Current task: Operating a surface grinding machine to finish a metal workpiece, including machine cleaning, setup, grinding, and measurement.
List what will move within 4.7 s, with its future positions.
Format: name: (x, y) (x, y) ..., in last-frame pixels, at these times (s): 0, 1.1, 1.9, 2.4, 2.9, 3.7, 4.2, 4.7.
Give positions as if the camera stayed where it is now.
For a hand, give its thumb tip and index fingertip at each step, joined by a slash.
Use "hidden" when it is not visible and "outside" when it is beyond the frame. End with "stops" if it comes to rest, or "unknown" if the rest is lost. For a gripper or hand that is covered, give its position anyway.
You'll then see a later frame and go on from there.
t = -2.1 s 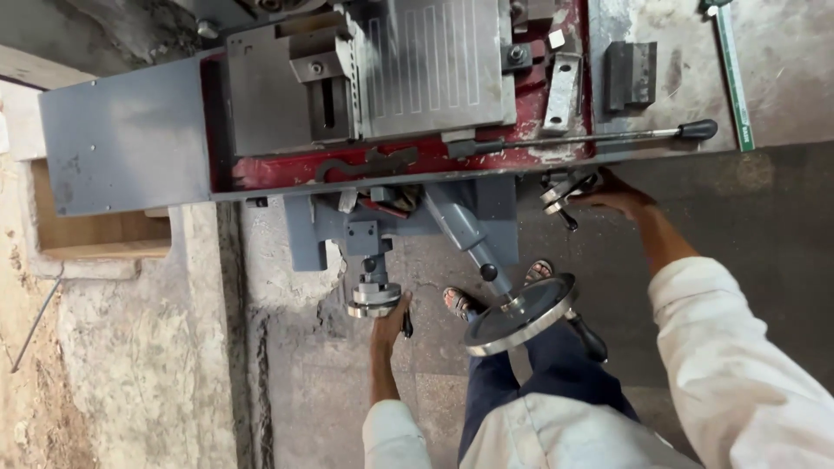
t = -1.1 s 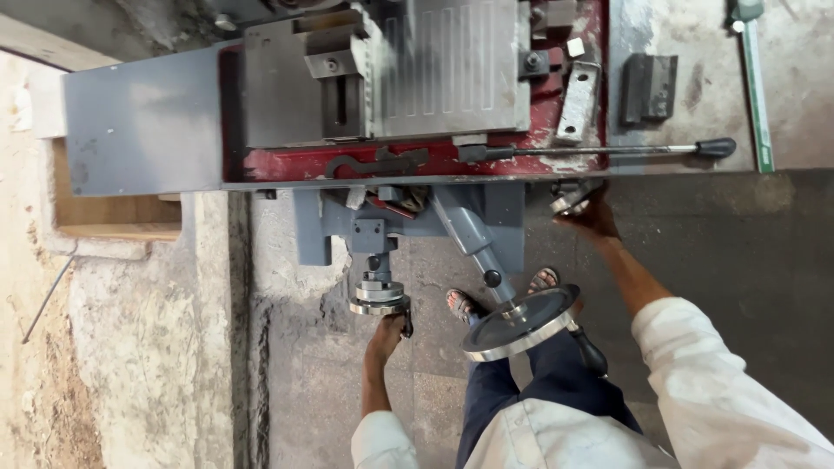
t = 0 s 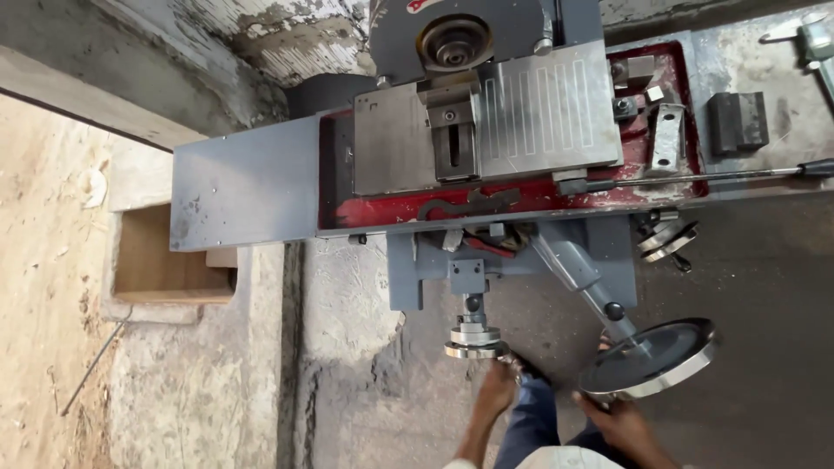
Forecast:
small chrome cross-feed handwheel: (474, 348) (490, 336) (505, 332) (497, 333) (502, 329) (504, 332) (496, 335) (496, 327)
large chrome-rimmed handwheel: (648, 358) (676, 345) (693, 342) (672, 349) (685, 341) (690, 341) (681, 348) (678, 337)
left hand: (510, 364)/(504, 360) (524, 346)/(513, 333) (496, 338)/(475, 327) (469, 320)/(483, 329) (483, 334)/(478, 321) (493, 332)/(504, 339) (498, 343)/(508, 342) (516, 344)/(514, 333)
right hand: (588, 396)/(600, 386) (620, 386)/(635, 380) (616, 370)/(627, 351) (638, 362)/(644, 353) (738, 338)/(743, 335) (746, 330)/(741, 322) (691, 335)/(697, 328) (619, 366)/(627, 353)

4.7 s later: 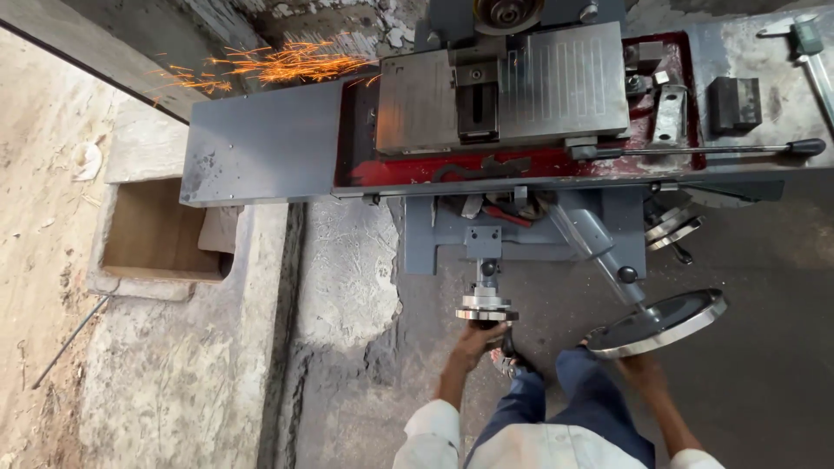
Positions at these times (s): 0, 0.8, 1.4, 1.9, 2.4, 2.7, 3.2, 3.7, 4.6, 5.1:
large chrome-rimmed handwheel: (657, 323) (660, 337) (670, 337) (664, 336) (660, 337) (664, 334) (659, 328) (663, 326) (661, 324) (655, 324)
left hand: (505, 328)/(503, 320) (519, 329)/(501, 318) (504, 320)/(493, 311) (449, 312)/(463, 322) (459, 309)/(478, 318) (463, 306)/(476, 313) (441, 327)/(434, 320) (470, 306)/(495, 320) (517, 322)/(509, 316) (518, 327)/(506, 313)
right hand: (599, 363)/(607, 353) (612, 375)/(613, 375) (628, 381)/(633, 384) (725, 344)/(724, 342) (655, 360)/(663, 352) (670, 373)/(665, 381) (698, 349)/(697, 366) (616, 367)/(621, 358) (667, 360)/(672, 381) (609, 368)/(609, 360)

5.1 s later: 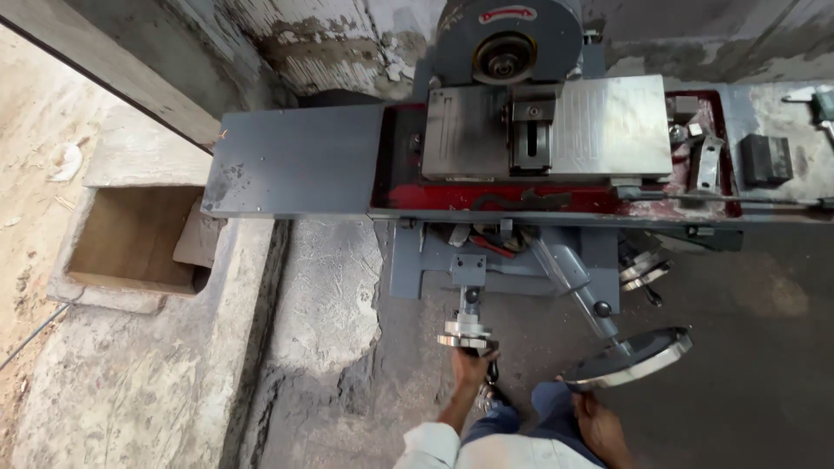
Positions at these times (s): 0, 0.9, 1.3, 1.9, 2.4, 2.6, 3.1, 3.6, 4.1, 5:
left hand: (498, 355)/(486, 340) (451, 342)/(453, 336) (439, 324)/(450, 333) (445, 326)/(461, 327) (446, 327)/(446, 335) (448, 327)/(468, 340) (463, 344)/(471, 344) (495, 350)/(489, 343) (492, 353)/(487, 342) (469, 346)/(454, 336)
right hand: (583, 400)/(583, 393) (625, 394)/(621, 394) (597, 381)/(601, 376) (623, 383)/(618, 398) (643, 380)/(645, 397) (662, 357)/(664, 362) (664, 357)/(658, 362) (565, 411)/(569, 409) (615, 376)/(617, 368) (599, 406)/(598, 422)

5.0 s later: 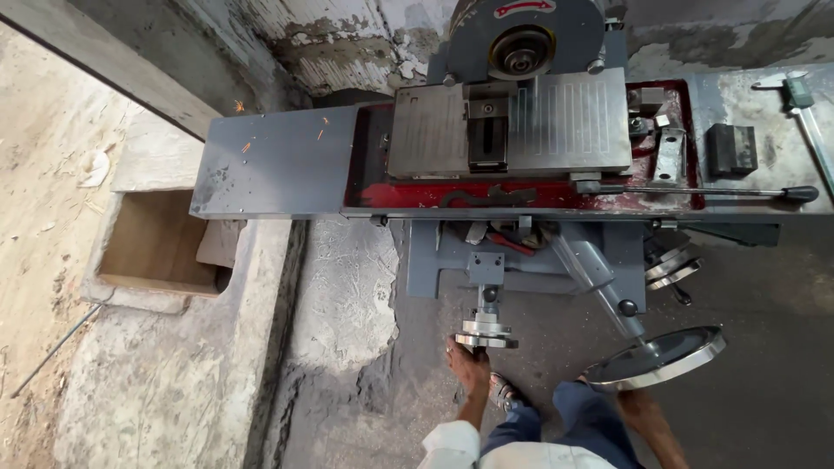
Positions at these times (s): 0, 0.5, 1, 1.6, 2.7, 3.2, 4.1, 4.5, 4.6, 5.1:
left hand: (484, 344)/(468, 334) (454, 331)/(468, 342) (444, 328)/(473, 356) (477, 348)/(491, 344) (504, 345)/(492, 332) (471, 333)/(479, 332) (498, 346)/(502, 357) (519, 354)/(523, 358) (513, 359)/(517, 353) (476, 350)/(478, 342)
right hand: (619, 406)/(617, 422) (654, 386)/(653, 379) (710, 368)/(714, 377) (651, 403)/(656, 413) (590, 392)/(597, 389) (686, 364)/(694, 373) (592, 393)/(606, 388) (672, 391)/(674, 391) (697, 370)/(697, 363) (655, 392)/(659, 378)

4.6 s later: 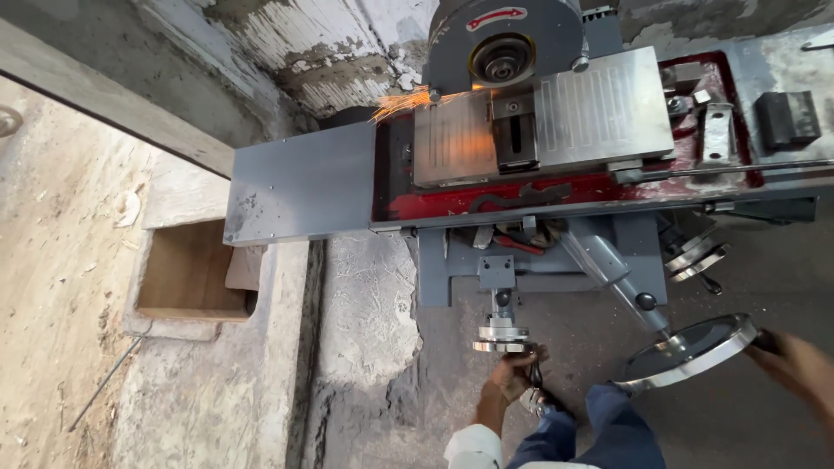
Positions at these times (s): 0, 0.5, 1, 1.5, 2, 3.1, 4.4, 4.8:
left hand: (537, 356)/(541, 350) (499, 349)/(501, 342) (500, 341)/(482, 321) (501, 345)/(507, 348) (548, 353)/(522, 350) (541, 335)/(500, 346) (487, 340)/(529, 357) (475, 341)/(492, 355)
right hand: (738, 355)/(737, 347) (693, 381)/(696, 366) (643, 382)/(648, 371) (714, 339)/(712, 343) (689, 364)/(696, 348) (633, 378)/(641, 369) (717, 341)/(715, 341) (690, 365)/(698, 356)

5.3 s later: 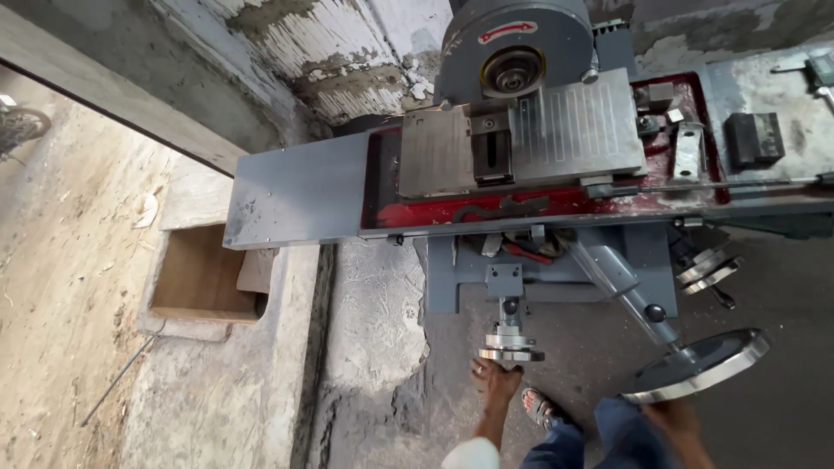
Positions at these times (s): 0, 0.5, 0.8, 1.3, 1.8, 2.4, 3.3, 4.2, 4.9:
left hand: (522, 371)/(479, 353) (550, 347)/(499, 357) (523, 348)/(532, 360) (527, 349)/(532, 354) (482, 359)/(476, 350) (490, 371)/(495, 357) (551, 356)/(498, 352) (511, 354)/(536, 370) (502, 369)/(467, 346)
right hand: (635, 400)/(642, 387) (730, 381)/(724, 363) (626, 409)/(643, 397) (643, 415)/(650, 411) (734, 396)/(732, 383) (696, 381)/(706, 369) (754, 381)/(760, 384) (675, 414)/(676, 425) (725, 383)/(732, 391)

